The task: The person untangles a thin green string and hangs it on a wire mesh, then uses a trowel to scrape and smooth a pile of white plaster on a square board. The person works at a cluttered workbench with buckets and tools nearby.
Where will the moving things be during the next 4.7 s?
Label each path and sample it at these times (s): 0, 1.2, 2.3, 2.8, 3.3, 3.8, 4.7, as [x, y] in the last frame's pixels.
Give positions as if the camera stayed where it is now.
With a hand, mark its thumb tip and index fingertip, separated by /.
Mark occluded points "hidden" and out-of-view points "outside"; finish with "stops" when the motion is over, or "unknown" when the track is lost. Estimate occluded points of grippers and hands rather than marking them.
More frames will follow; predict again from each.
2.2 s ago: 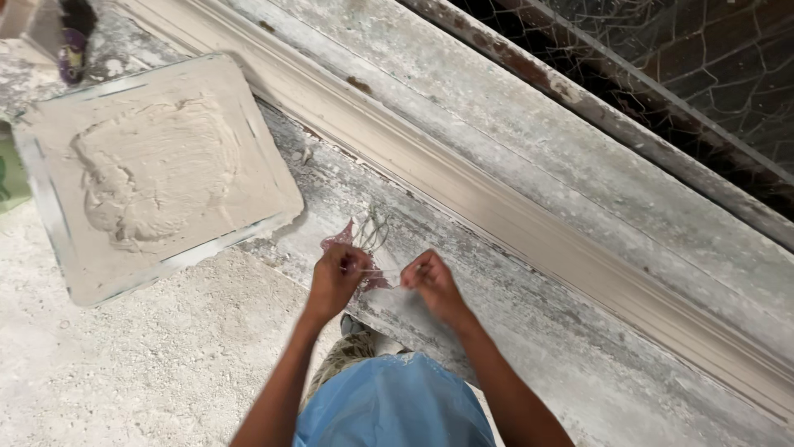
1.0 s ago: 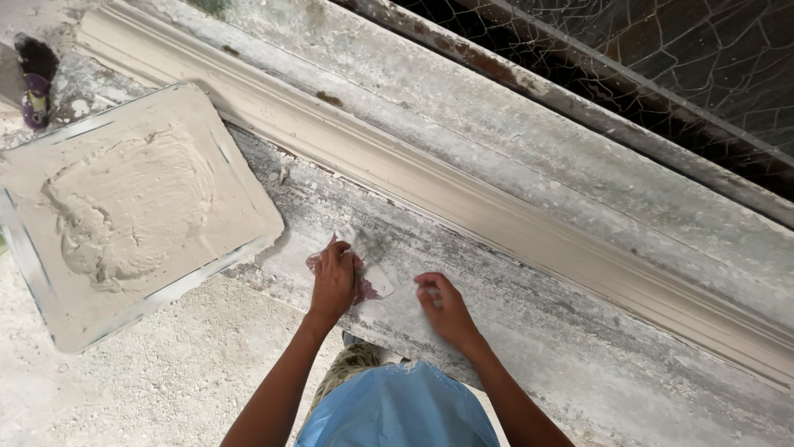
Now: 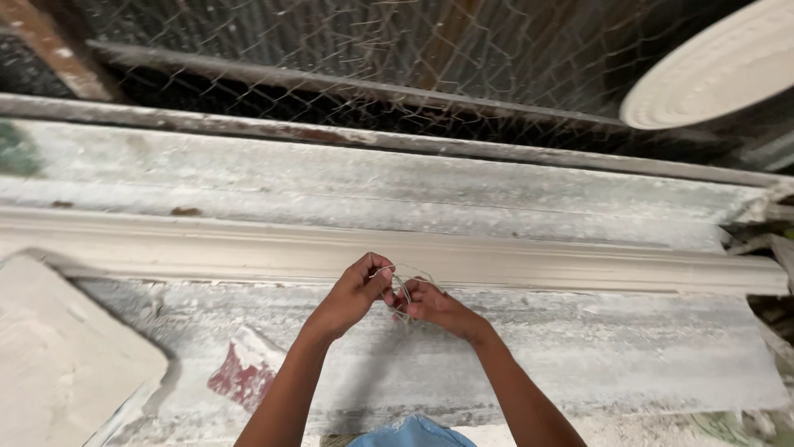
thin pale green string: [404, 291] [434, 280] [447, 209] outside outside hidden hidden
maroon plaster-stained flat scraper: [247, 369] [247, 369] [247, 369] [246, 369] [245, 369] [244, 369] outside
left hand: [389, 270]/[393, 274] [427, 270]/[415, 273] [435, 189]/[429, 187] outside outside [224, 350]/[199, 342] outside
right hand: [410, 305]/[402, 295] [441, 284]/[433, 284] [449, 221]/[441, 223] outside outside/[453, 7] [408, 314]/[401, 316] [202, 444]/[212, 423]

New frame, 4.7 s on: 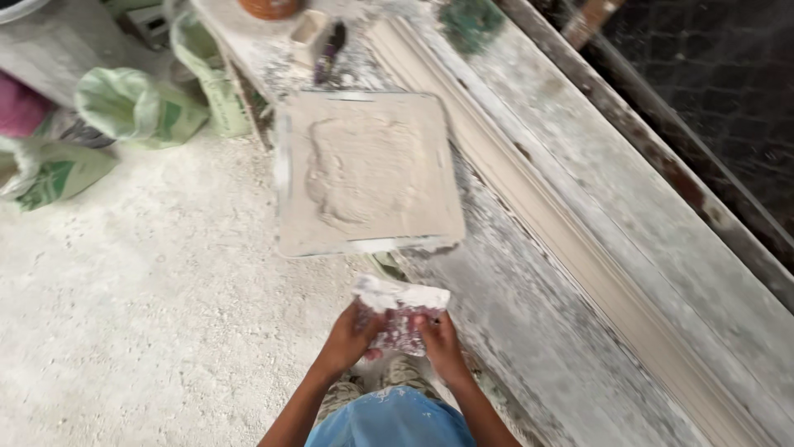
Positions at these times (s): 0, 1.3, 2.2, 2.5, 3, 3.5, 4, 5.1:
maroon plaster-stained flat scraper: [399, 315] [281, 108] [264, 68] stops
small rectangular plastic container: [309, 36] [309, 36] [345, 34] [305, 63] [282, 4] [277, 10] stops
purple-handled scraping tool: [330, 53] [330, 53] [330, 53] [330, 53] [330, 53] [333, 57] [324, 86] [260, 128]
square green board with plaster: [368, 171] [368, 171] [368, 171] [368, 171] [380, 182] [388, 208] [401, 230] [383, 188]
left hand: [384, 317]/[380, 311] [261, 133]/[284, 113] [315, 155]/[314, 168] [292, 63]/[292, 53] outside/[285, 5] [341, 68]/[347, 62] [323, 102]/[334, 87] [258, 141]/[273, 130]
right hand: [418, 310]/[420, 301] [321, 152]/[331, 149] [346, 68]/[352, 70] [295, 102]/[302, 86] [303, 179]/[324, 164] [311, 262]/[332, 222] [335, 295]/[351, 252] [288, 153]/[308, 143]

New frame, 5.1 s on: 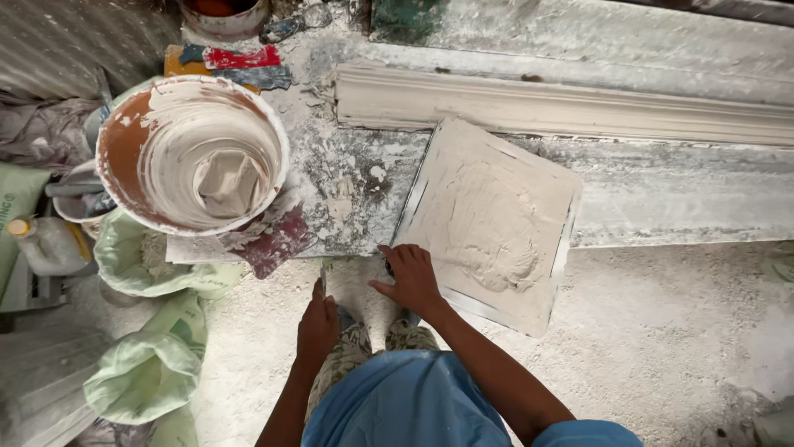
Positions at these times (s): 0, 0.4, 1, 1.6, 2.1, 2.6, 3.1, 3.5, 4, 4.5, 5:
purple-handled scraping tool: [325, 281] [360, 279] [376, 289] [379, 285] [377, 285] [382, 266] [399, 239] [406, 236] [412, 227] [438, 183] [453, 153]
left hand: [334, 290]/[321, 267] [358, 318]/[353, 276] [362, 323]/[381, 290] [364, 322]/[383, 286] [368, 314]/[382, 281] [361, 297]/[385, 266] [374, 273]/[393, 250] [389, 262]/[405, 239] [384, 256]/[402, 233] [394, 226]/[414, 207] [402, 202]/[423, 181]
right hand: [377, 274]/[383, 251] [411, 261]/[406, 250] [399, 257]/[421, 264] [414, 256]/[421, 258] [414, 252]/[421, 254] [413, 263]/[426, 272] [413, 262]/[427, 259] [410, 261]/[421, 270] [429, 232]/[431, 226] [448, 208]/[455, 179] [445, 211]/[452, 181]

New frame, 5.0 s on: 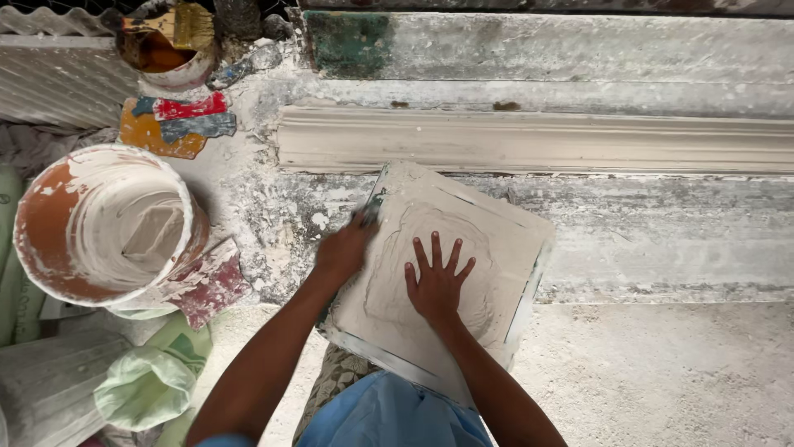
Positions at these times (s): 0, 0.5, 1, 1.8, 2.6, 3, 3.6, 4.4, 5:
purple-handled scraping tool: [367, 216] [391, 175] [395, 181] [374, 214] [402, 344] [415, 362] [347, 322] [384, 260] [381, 262]
square green board with plaster: [437, 279] [439, 283] [440, 282] [451, 288] [464, 276] [470, 274] [478, 273] stops
left hand: [358, 245]/[385, 221] [392, 189]/[412, 178] [381, 206]/[411, 182] [393, 229]/[370, 224] [409, 320]/[399, 329] [412, 340]/[401, 342] [342, 359]/[361, 322] [376, 293]/[396, 268] [374, 284]/[394, 265]
right hand: [402, 255]/[411, 223] [407, 257]/[416, 228] [411, 260]/[420, 233] [530, 306]/[521, 335] [498, 191]/[535, 202] [475, 220]/[493, 181] [454, 266]/[461, 235] [460, 262]/[467, 232] [463, 263]/[469, 232]

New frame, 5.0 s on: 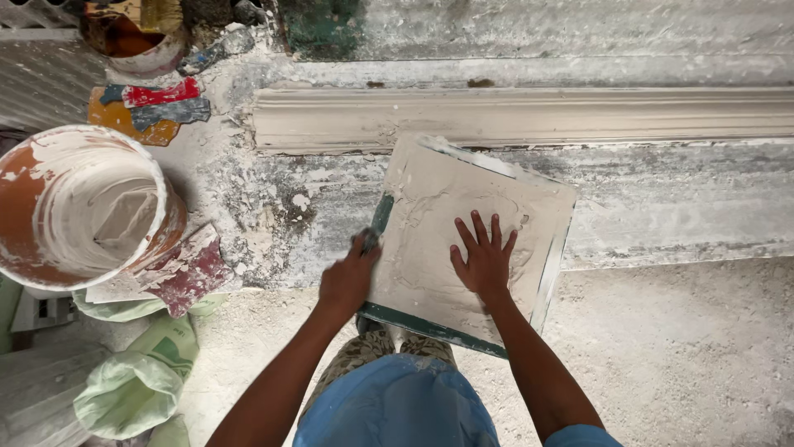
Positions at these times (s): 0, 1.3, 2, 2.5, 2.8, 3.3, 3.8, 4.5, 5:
purple-handled scraping tool: [367, 243] [402, 161] [407, 144] [340, 278] [382, 163] [377, 196] [371, 247] [381, 315] [337, 274]
square green board with plaster: [466, 245] [466, 245] [466, 245] [466, 245] [466, 245] [460, 247] [471, 263] [473, 244] [475, 244]
left hand: [361, 266]/[381, 246] [405, 178]/[413, 168] [408, 159]/[420, 141] [339, 284]/[340, 276] [382, 166]/[376, 175] [396, 198]/[377, 208] [395, 252]/[389, 268] [396, 320]/[397, 321] [338, 281]/[328, 278]
right hand: [448, 239]/[452, 209] [448, 243]/[454, 212] [447, 244]/[454, 212] [448, 248]/[453, 217] [448, 245]/[453, 214] [472, 234]/[493, 202] [541, 238]/[560, 265] [492, 188]/[522, 161] [435, 237]/[454, 201]

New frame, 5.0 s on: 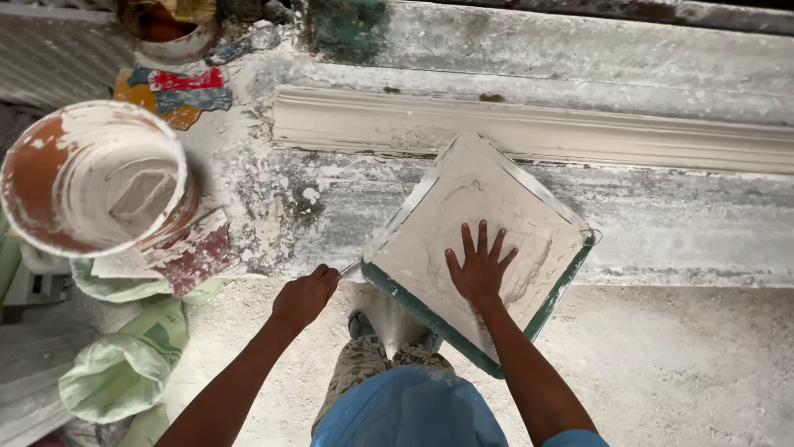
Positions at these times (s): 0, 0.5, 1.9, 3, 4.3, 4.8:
purple-handled scraping tool: [342, 271] [379, 229] [421, 177] [391, 305] [385, 202] [435, 163]
left hand: [343, 277]/[333, 274] [377, 233]/[370, 230] [435, 187]/[415, 187] [407, 318]/[407, 316] [374, 207]/[375, 204] [423, 169]/[423, 166]
right hand: [441, 242]/[462, 209] [444, 246]/[464, 214] [444, 246]/[465, 214] [519, 187]/[548, 189] [451, 229]/[468, 201] [453, 233]/[470, 205]

